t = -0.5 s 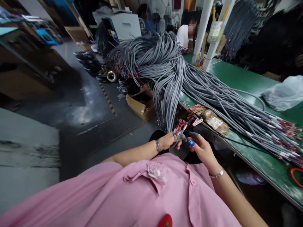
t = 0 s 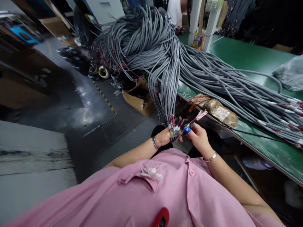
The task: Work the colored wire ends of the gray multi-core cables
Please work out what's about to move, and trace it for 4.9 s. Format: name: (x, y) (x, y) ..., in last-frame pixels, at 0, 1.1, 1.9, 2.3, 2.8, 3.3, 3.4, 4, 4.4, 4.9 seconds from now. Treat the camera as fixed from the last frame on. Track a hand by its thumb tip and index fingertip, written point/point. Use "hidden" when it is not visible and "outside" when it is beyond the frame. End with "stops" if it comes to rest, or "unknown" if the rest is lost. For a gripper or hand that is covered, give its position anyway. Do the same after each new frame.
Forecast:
bunch of gray multi-core cables: (174, 128) (181, 129) (152, 115) (178, 125) (185, 128) (176, 122) (175, 121) (179, 123) (179, 123) (176, 122)
single gray multi-core cable: hidden hidden (199, 143) (193, 131) (190, 130) (184, 127) stops
left hand: (181, 133)/(181, 137) (186, 145)/(188, 141) (161, 116)/(161, 121) (190, 130)/(188, 133) (193, 137)/(189, 136) (187, 126)/(184, 129) (186, 125)/(184, 127) (190, 128)/(186, 131) (190, 129)/(186, 131) (187, 126)/(184, 129)
right hand: (186, 128)/(187, 129) (185, 135)/(187, 131) (200, 143)/(198, 140) (192, 130)/(191, 132) (190, 129)/(191, 130) (190, 128)/(191, 130) (190, 129)/(191, 131) (191, 123)/(190, 126) stops

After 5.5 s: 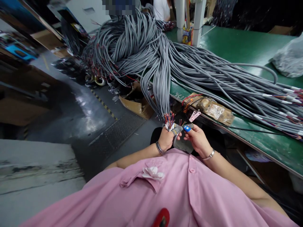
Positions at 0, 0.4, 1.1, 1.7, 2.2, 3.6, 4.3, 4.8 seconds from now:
bunch of gray multi-core cables: (169, 125) (168, 124) (171, 128) (174, 130) (174, 129) (178, 120) (177, 121) (177, 123)
single gray multi-core cable: (180, 129) (179, 128) (182, 134) (184, 138) (184, 137) (189, 129) (189, 130) (188, 132)
left hand: (182, 128)/(180, 131) (180, 127)/(179, 130) (184, 133)/(179, 135) (185, 137)/(180, 139) (185, 137)/(180, 139) (188, 128)/(188, 129) (189, 129)/(187, 130) (189, 130)/(186, 133)
right hand: (186, 128)/(187, 129) (185, 128)/(187, 130) (190, 126)/(190, 125) (187, 130)/(189, 127) (186, 131)/(188, 127) (201, 111)/(194, 113) (203, 111)/(193, 114) (202, 113)/(194, 117)

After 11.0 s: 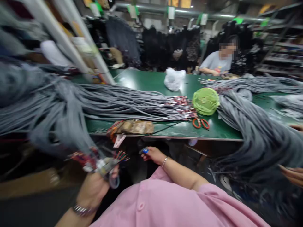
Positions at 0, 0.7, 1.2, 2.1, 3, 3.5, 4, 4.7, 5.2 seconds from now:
bunch of gray multi-core cables: (94, 165) (80, 163) (89, 156) (88, 158) (87, 160) (88, 159) (86, 161) (84, 161) (88, 160)
single gray multi-core cable: (115, 161) (99, 158) (105, 153) stops
pink clip: (119, 141) (118, 138) (114, 140) (114, 140) (111, 140) stops
left hand: (116, 162)/(115, 161) (95, 158)/(102, 159) (104, 151)/(108, 155) (103, 152)/(107, 155) (102, 153)/(107, 155) (103, 152)/(107, 156) (102, 155)/(106, 158) (100, 152)/(105, 155) (103, 152)/(107, 154)
right hand: (144, 150)/(143, 153) (125, 136)/(121, 145) (118, 134)/(116, 140) (119, 133)/(117, 138) (116, 134)/(114, 139) (118, 132)/(116, 138) (120, 131)/(114, 140) (116, 136)/(116, 141) (118, 132)/(115, 138)

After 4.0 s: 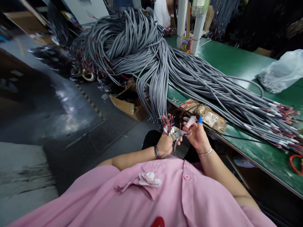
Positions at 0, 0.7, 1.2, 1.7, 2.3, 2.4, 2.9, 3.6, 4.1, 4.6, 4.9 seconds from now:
left hand: (181, 132)/(180, 135) (181, 130)/(180, 132) (182, 130)/(181, 132) (181, 132)/(180, 135) (181, 129)/(180, 131) (181, 129)/(180, 132) (179, 131)/(178, 134) (180, 129)/(180, 131) (179, 131)/(178, 132) (180, 136)/(178, 138) (181, 139)/(178, 139)
right hand: (200, 118)/(189, 122) (194, 120)/(190, 124) (197, 117)/(190, 121) (201, 119)/(189, 122) (195, 119)/(190, 122) (195, 119)/(191, 121) (200, 119)/(188, 122) (196, 117)/(191, 120) (199, 121)/(187, 124) (186, 134)/(185, 136) (185, 136)/(185, 138)

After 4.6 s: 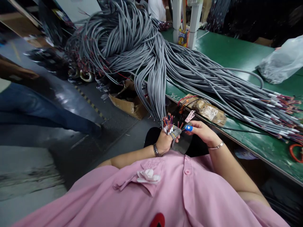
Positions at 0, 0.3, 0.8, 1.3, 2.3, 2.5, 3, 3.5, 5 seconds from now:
bunch of gray multi-core cables: (169, 129) (169, 130) (174, 133) (167, 130) (161, 128) (162, 129) (162, 129) (163, 129) (168, 133)
left hand: (180, 131)/(178, 133) (181, 133)/(179, 134) (184, 140)/(181, 140) (180, 133)/(179, 134) (174, 129)/(175, 131) (175, 131)/(175, 133) (175, 130)/(175, 132) (176, 132)/(175, 135) (179, 138)/(177, 139)
right hand: (186, 129)/(186, 130) (185, 131)/(185, 133) (180, 133)/(179, 135) (183, 134)/(184, 135) (181, 128)/(181, 128) (178, 129)/(178, 131) stops

